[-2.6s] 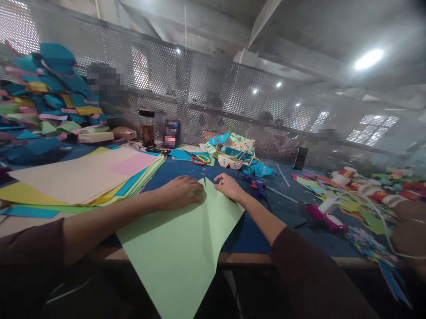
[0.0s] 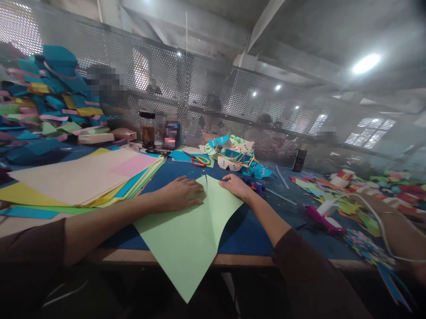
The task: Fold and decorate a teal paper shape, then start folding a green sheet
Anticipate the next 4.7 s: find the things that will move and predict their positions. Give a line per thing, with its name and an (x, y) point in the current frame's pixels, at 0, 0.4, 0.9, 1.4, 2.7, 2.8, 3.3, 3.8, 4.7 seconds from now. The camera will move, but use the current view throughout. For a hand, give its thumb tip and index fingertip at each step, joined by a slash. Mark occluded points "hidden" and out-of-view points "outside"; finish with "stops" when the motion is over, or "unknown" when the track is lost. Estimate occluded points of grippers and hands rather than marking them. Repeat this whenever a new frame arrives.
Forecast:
large light green paper sheet: (180, 235) (180, 236) (180, 235) (183, 227) (183, 227) (183, 227) (185, 222) (186, 221) (180, 220)
triangular light green paper piece: (224, 204) (224, 204) (224, 204) (224, 198) (224, 195) (224, 196) (223, 191) (222, 190) (219, 190)
left hand: (202, 201)/(205, 192) (203, 204)/(206, 194) (202, 204)/(206, 196) (202, 205)/(207, 194) (202, 205)/(207, 195) (203, 206)/(208, 195) stops
right hand: (219, 183)/(222, 180) (224, 188)/(226, 183) (225, 189)/(227, 183) (226, 185)/(229, 179) (233, 185)/(232, 181) (232, 188)/(230, 182) (235, 183)/(238, 176) (235, 182)/(239, 167) (222, 193)/(220, 196)

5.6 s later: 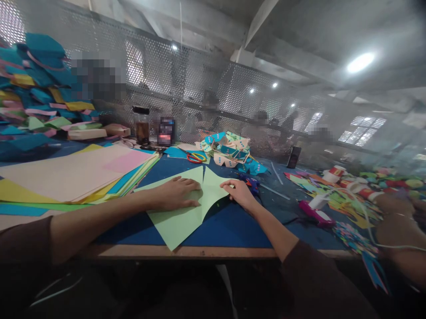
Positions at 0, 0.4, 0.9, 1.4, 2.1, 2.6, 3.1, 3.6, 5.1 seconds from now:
left hand: (200, 205)/(202, 192) (200, 205)/(202, 192) (200, 206)/(202, 192) (200, 207)/(203, 192) (200, 209)/(203, 192) (199, 213)/(203, 190) (199, 213)/(203, 191) (200, 214)/(204, 190) (199, 218)/(204, 190)
right hand: (224, 187)/(220, 188) (225, 189)/(221, 189) (223, 189)/(220, 188) (224, 191)/(220, 190) (222, 194)/(218, 191) (218, 191)/(216, 191) (221, 195)/(217, 196) (218, 195)/(215, 194) (217, 200)/(214, 199)

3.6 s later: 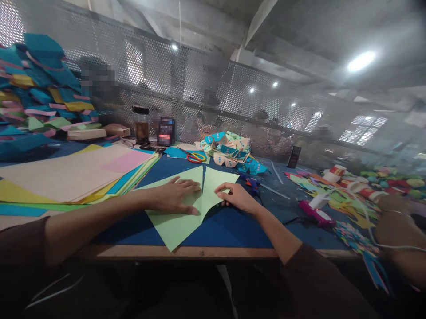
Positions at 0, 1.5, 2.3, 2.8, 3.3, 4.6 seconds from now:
left hand: (199, 214)/(204, 190) (199, 218)/(203, 190) (201, 222)/(207, 195) (200, 222)/(208, 195) (200, 212)/(207, 193) (200, 216)/(207, 193)

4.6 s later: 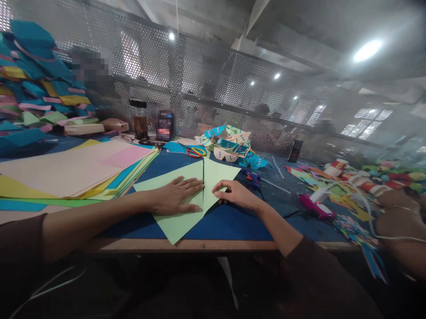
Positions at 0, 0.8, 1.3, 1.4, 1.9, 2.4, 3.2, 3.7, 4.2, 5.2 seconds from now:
triangular light green paper piece: (216, 176) (217, 176) (216, 177) (218, 177) (218, 177) (221, 179) (222, 180) (222, 180) (217, 182) (135, 161)
right hand: (215, 195)/(213, 194) (217, 197)/(214, 195) (215, 196)/(213, 194) (216, 196)/(213, 194) (215, 194)/(215, 193) (217, 198)/(214, 195) (217, 199)/(214, 194) (218, 199)/(214, 194) (223, 178)/(221, 176) (141, 160)/(136, 160)

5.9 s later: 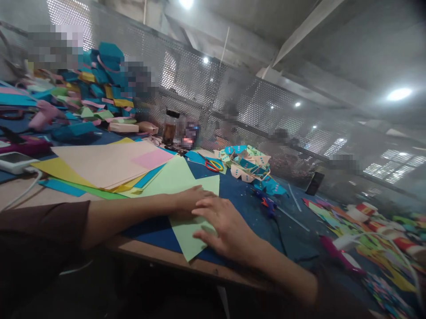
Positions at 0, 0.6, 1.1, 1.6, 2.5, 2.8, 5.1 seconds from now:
large light green paper sheet: (192, 222) (194, 214) (193, 211) (207, 199) (226, 181) (223, 180) (194, 194)
left hand: (206, 215)/(217, 208) (206, 188)/(210, 185) (207, 188)/(210, 185) (212, 184)/(210, 188) (210, 176)/(209, 175) (209, 173)/(206, 173) unknown
right hand: (193, 237)/(191, 216) (184, 275)/(186, 243) (190, 262)/(190, 249) (228, 210)/(225, 214) (261, 179)/(255, 184) (250, 185)/(249, 190) (245, 186)/(244, 190)

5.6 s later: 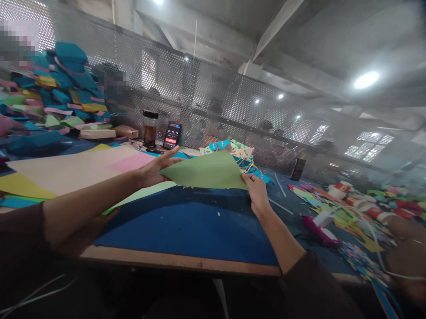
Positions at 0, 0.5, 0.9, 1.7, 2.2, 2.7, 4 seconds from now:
large light green paper sheet: (206, 172) (208, 166) (198, 174) (207, 165) (205, 185) (203, 195) (204, 194)
right hand: (242, 173)/(240, 177) (241, 175)/(240, 178) (230, 174)/(229, 172) (231, 159)/(231, 162) (226, 195)/(224, 195) (223, 205)/(221, 208) (225, 204)/(225, 212)

